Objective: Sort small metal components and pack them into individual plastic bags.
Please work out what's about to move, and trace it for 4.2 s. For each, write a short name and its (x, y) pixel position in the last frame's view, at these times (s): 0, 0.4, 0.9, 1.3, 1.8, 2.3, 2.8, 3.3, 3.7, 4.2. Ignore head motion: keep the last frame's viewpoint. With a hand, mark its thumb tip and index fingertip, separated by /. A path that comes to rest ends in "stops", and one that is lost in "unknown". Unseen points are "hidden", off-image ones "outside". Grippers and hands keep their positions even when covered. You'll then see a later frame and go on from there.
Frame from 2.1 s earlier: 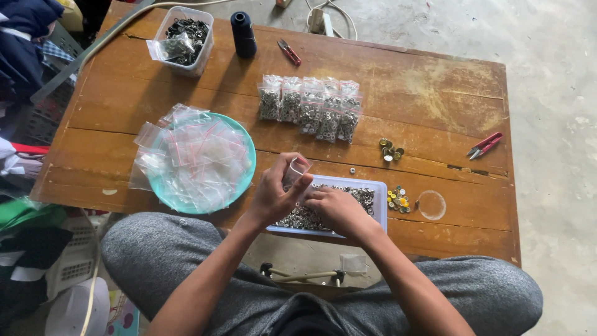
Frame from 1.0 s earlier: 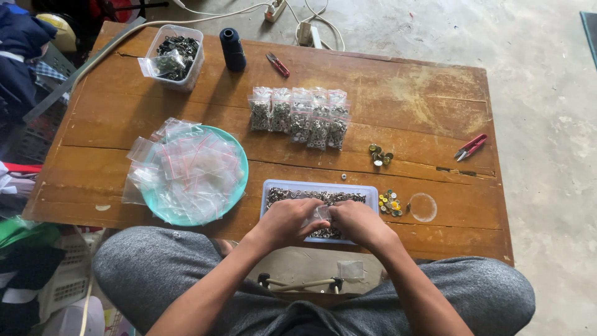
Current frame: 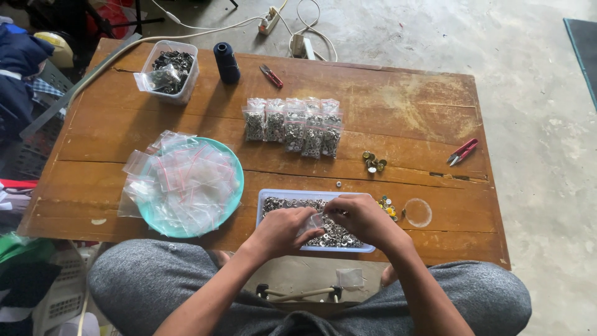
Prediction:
small clear zip bag: (314, 221) (314, 223) (313, 223) (313, 223) (314, 224) (314, 224) (315, 220) (304, 211) (308, 218) (313, 223)
left hand: (322, 231)/(316, 215) (321, 232)/(316, 215) (320, 233)/(318, 215) (321, 232)/(319, 214) (324, 233)/(319, 216) (323, 233)/(319, 216) (323, 231)/(318, 213) (316, 218)/(312, 206) (319, 226)/(314, 212) (322, 234)/(314, 217)
right hand: (331, 217)/(326, 215) (328, 221)/(318, 216) (329, 222)/(318, 215) (331, 220)/(319, 213) (330, 222)/(318, 217) (329, 221)/(319, 217) (330, 213)/(318, 204) (335, 220)/(325, 213) (333, 229)/(326, 225) (334, 220)/(326, 213)

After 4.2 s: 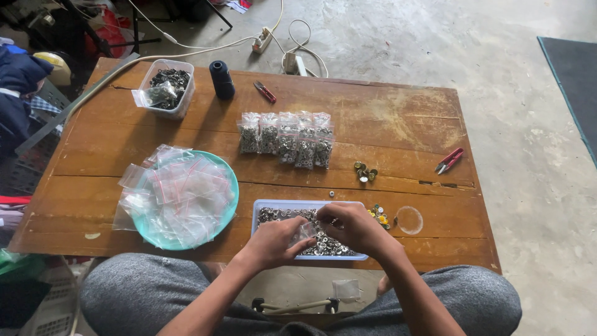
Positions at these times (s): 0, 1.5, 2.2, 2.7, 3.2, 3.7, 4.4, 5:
small clear zip bag: (306, 231) (306, 233) (297, 227) (300, 224) (306, 226) (306, 225) (307, 219) (296, 215)
left hand: (315, 242)/(307, 226) (318, 241)/(312, 231) (310, 233)/(306, 226) (313, 232)/(307, 223) (319, 235)/(310, 221) (318, 234)/(308, 220) (322, 228)/(316, 217) (313, 216)/(308, 209)
right hand: (326, 228)/(319, 221) (324, 224)/(313, 216) (315, 242)/(318, 246) (320, 224)/(317, 221) (335, 221)/(331, 221) (326, 219)/(318, 214) (324, 217)/(312, 209) (327, 236)/(321, 225)

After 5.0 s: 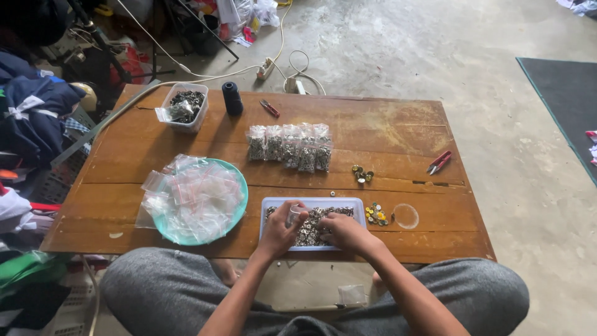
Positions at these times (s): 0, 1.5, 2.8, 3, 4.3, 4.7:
small clear zip bag: (295, 215) (302, 221) (306, 227) (306, 228) (302, 225) (292, 217)
left hand: (309, 214)/(305, 210) (315, 222)/(310, 215) (318, 232)/(312, 219) (318, 234)/(313, 221) (318, 228)/(313, 217) (306, 219)/(306, 210)
right hand: (325, 238)/(319, 228) (319, 219)/(315, 220) (320, 218)/(315, 212) (317, 220)/(314, 213) (311, 216)/(306, 211) (318, 227)/(317, 213)

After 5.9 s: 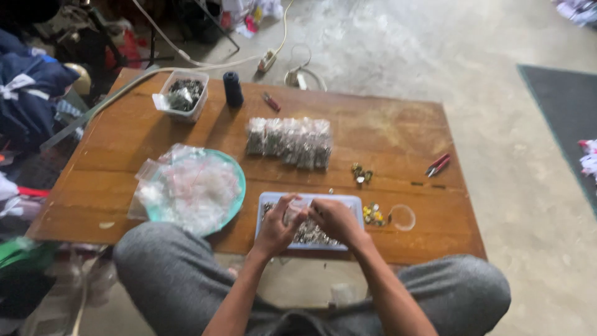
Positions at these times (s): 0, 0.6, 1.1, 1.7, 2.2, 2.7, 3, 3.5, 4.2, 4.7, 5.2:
small clear zip bag: (294, 210) (291, 208) (297, 210) (296, 213) (304, 215) (306, 216) (291, 203) (276, 201) stops
left hand: (307, 213)/(301, 198) (307, 212)/(297, 203) (314, 218)/(302, 203) (313, 216)/(304, 208) (316, 221)/(305, 207) (320, 221)/(311, 212) (306, 202)/(298, 196) (291, 200)/(280, 190) (291, 195)/(279, 187) (295, 197)/(281, 188) (296, 199)/(282, 190)
right hand: (309, 212)/(315, 211) (316, 221)/(314, 213) (315, 224)/(318, 213) (325, 219)/(323, 215) (314, 207)/(308, 199) (314, 208)/(309, 204) (317, 213)/(314, 213) (273, 225)/(270, 217) (265, 220)/(266, 223) (296, 229)/(297, 234) (272, 231)/(276, 231)

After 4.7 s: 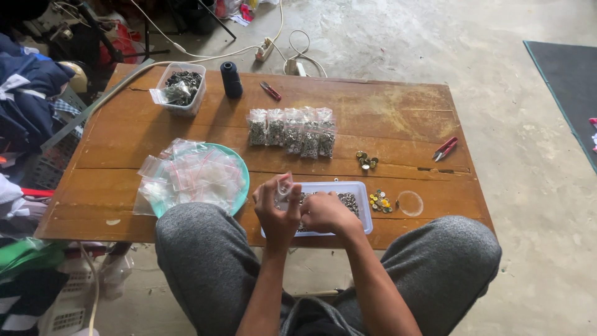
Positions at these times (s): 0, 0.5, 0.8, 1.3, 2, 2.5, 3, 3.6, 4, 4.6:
small clear zip bag: (284, 191) (284, 192) (284, 194) (281, 191) (302, 205) stops
left hand: (299, 185)/(285, 177) (301, 188)/(287, 179) (302, 188)/(287, 180) (297, 184)/(284, 179) (319, 205)/(309, 198) (311, 202)/(299, 195) stops
right hand: (302, 218)/(303, 223) (278, 221)/(282, 221) (283, 222)/(283, 219) (276, 228)/(279, 223) (324, 208)/(325, 207) (315, 219)/(315, 198) (315, 217)/(316, 200) stops

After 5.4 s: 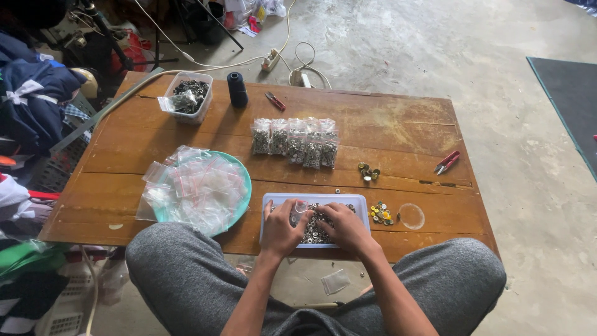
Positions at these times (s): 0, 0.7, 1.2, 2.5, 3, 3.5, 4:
small clear zip bag: (299, 211) (300, 211) (299, 211) (307, 215) (306, 221) (304, 215) (317, 218)
left hand: (314, 211)/(303, 204) (314, 211)/(303, 205) (313, 211)/(302, 205) (319, 219)/(311, 209) (322, 223)/(314, 214) (317, 216)/(312, 206) (325, 224)/(322, 223)
right hand: (319, 224)/(315, 211) (321, 223)/(315, 210) (322, 216)/(315, 211) (320, 209)/(318, 202) (313, 214)/(309, 209) (309, 219)/(306, 216) (332, 214)/(320, 210)

